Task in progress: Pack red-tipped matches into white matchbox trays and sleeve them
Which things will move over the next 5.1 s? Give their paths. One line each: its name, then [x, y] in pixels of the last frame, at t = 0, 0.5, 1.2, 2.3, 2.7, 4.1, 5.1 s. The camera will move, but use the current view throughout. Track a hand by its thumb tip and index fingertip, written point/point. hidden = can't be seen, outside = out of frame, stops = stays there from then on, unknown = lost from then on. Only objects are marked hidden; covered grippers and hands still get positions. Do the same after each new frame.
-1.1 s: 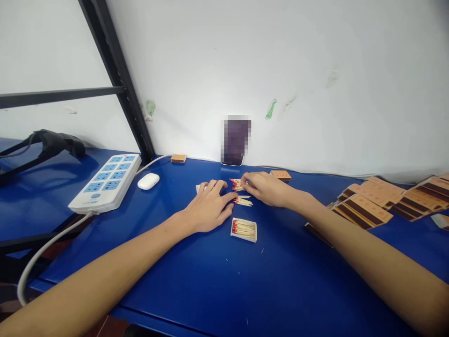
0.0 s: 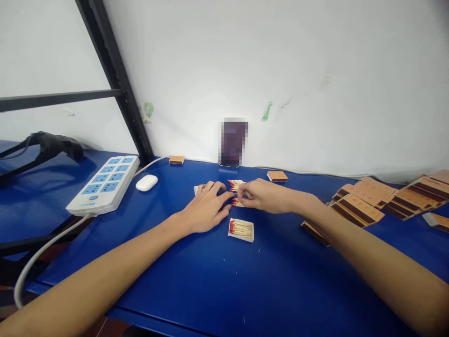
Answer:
bunch of red-tipped matches: [239, 202] [241, 202] [239, 205] [238, 202] [239, 203] [241, 225] [243, 227]
left hand: [231, 205]/[236, 195] [233, 207]/[237, 198] [236, 205]/[232, 204] [235, 205]/[228, 204] [238, 206]/[230, 206] [236, 224]/[236, 226] [237, 235]/[241, 227]
right hand: [241, 201]/[245, 204] [246, 207]/[248, 203] [242, 206]/[245, 209] [239, 206]/[240, 208] [245, 209]/[245, 212] [258, 226]/[256, 235] [255, 219]/[250, 221]

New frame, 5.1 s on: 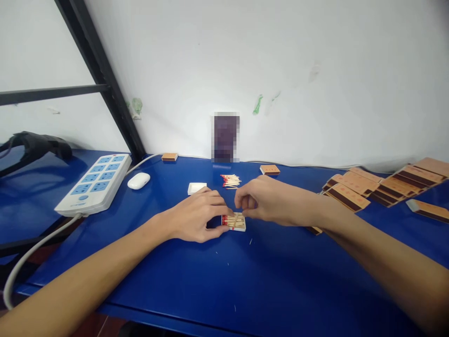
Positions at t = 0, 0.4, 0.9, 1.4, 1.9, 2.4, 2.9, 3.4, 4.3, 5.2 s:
left hand: [228, 229]/[232, 221] [230, 232]/[224, 217] [230, 227]/[233, 222] [219, 199]/[224, 195] [220, 195]/[224, 192] [223, 201]/[227, 188] [223, 202]/[227, 192] [223, 201]/[228, 187] [223, 201]/[227, 190] [223, 200]/[225, 198]
right hand: [245, 213]/[241, 214] [240, 220]/[241, 223] [245, 187]/[245, 190] [236, 186]/[236, 188] [238, 191]/[237, 193] [240, 185]/[232, 186] [235, 183]/[236, 188] [236, 182]/[237, 185] [236, 186]/[238, 193] [229, 200]/[240, 203]

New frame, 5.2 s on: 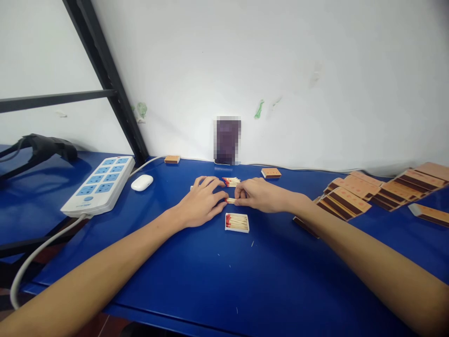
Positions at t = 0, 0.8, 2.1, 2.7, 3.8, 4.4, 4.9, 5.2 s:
white matchbox tray: [237, 223] [237, 223] [237, 223] [237, 223] [239, 218] [238, 215] [235, 211] [235, 209]
orange matchbox sleeve: hidden [272, 188] [272, 188] [272, 188] [269, 192] [269, 203] [257, 211] [255, 209]
bunch of red-tipped matches: [232, 200] [230, 203] [229, 201] [236, 220] hidden hidden hidden hidden
left hand: [226, 203]/[227, 200] [227, 203]/[224, 202] [226, 200]/[224, 199] [233, 217]/[231, 215] [233, 223]/[240, 217] [229, 217]/[244, 215] [231, 218]/[235, 202] [232, 219]/[233, 211]
right hand: [232, 203]/[242, 205] [234, 204]/[237, 207] [234, 204]/[237, 207] [240, 224]/[248, 230] [274, 203]/[262, 189] [276, 210]/[270, 201] [263, 224]/[257, 209] [259, 220]/[257, 210]

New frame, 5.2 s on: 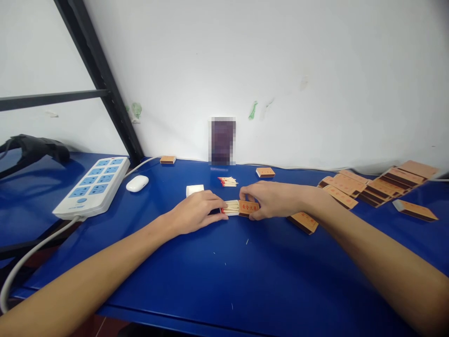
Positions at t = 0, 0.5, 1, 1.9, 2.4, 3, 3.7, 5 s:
white matchbox tray: [194, 190] [194, 190] [194, 190] [194, 190] [194, 190] [220, 212] [227, 220] [227, 220]
orange matchbox sleeve: [249, 208] [249, 207] [247, 211] [247, 202] [300, 214] [302, 211] stops
red-tipped match: hidden hidden hidden hidden hidden hidden [229, 196] [232, 223]
left hand: [228, 218]/[229, 210] [227, 218]/[229, 208] [229, 220]/[233, 207] [226, 210]/[224, 201] [189, 179]/[182, 184] [215, 216]/[214, 202] [216, 191]/[219, 188] [223, 192]/[220, 196]
right hand: [254, 219]/[251, 208] [253, 215]/[253, 208] [248, 220]/[250, 210] [247, 206]/[246, 200] [303, 222]/[298, 216] [252, 202]/[246, 198] [238, 193]/[238, 199] [236, 181]/[234, 185]

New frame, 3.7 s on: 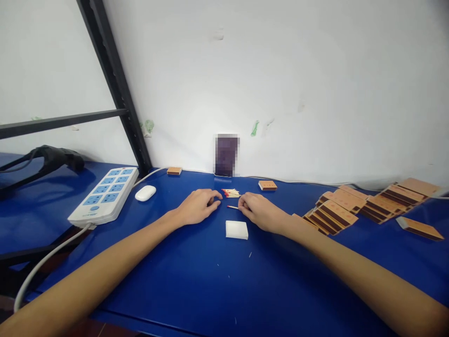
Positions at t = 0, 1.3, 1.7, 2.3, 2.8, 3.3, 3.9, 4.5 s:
white matchbox tray: [236, 230] [236, 230] [236, 230] [236, 230] [236, 230] [236, 230] [236, 230] [228, 238]
red-tipped match: [234, 208] [236, 234] hidden hidden hidden hidden hidden hidden
red-tipped match: hidden [231, 206] [237, 228] hidden hidden hidden hidden hidden
left hand: [221, 202]/[224, 200] [228, 203]/[225, 208] [233, 227]/[232, 231] [225, 198]/[227, 197] [224, 199]/[229, 198] [226, 199]/[227, 202] [228, 198]/[232, 198] [228, 202]/[227, 205]
right hand: [242, 205]/[242, 211] [240, 193]/[239, 197] [241, 194]/[241, 199] [244, 230]/[248, 236] [240, 196]/[239, 197] [239, 199]/[239, 204] [239, 230]/[243, 237] [235, 241]/[243, 239]

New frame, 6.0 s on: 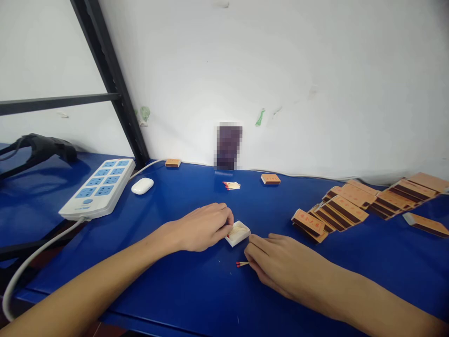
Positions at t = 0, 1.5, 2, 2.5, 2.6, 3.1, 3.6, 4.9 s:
white matchbox tray: [238, 233] [238, 243] [238, 244] [238, 244] [238, 244] [239, 244] [240, 244] [243, 244]
red-tipped match: hidden [229, 222] [226, 210] [223, 207] [222, 205] [224, 208] [227, 210] hidden
left hand: [234, 227]/[229, 232] [224, 219]/[219, 222] [223, 209]/[217, 212] [219, 205]/[213, 209] [218, 204]/[212, 208] [220, 206]/[214, 210] [224, 209]/[216, 213] [240, 241]/[234, 245]
right hand: [253, 261]/[254, 266] [250, 240]/[250, 248] [249, 226]/[246, 233] [240, 236]/[241, 227] [239, 240]/[239, 232] [240, 240]/[244, 243] [241, 234]/[242, 242] [247, 225]/[244, 229]

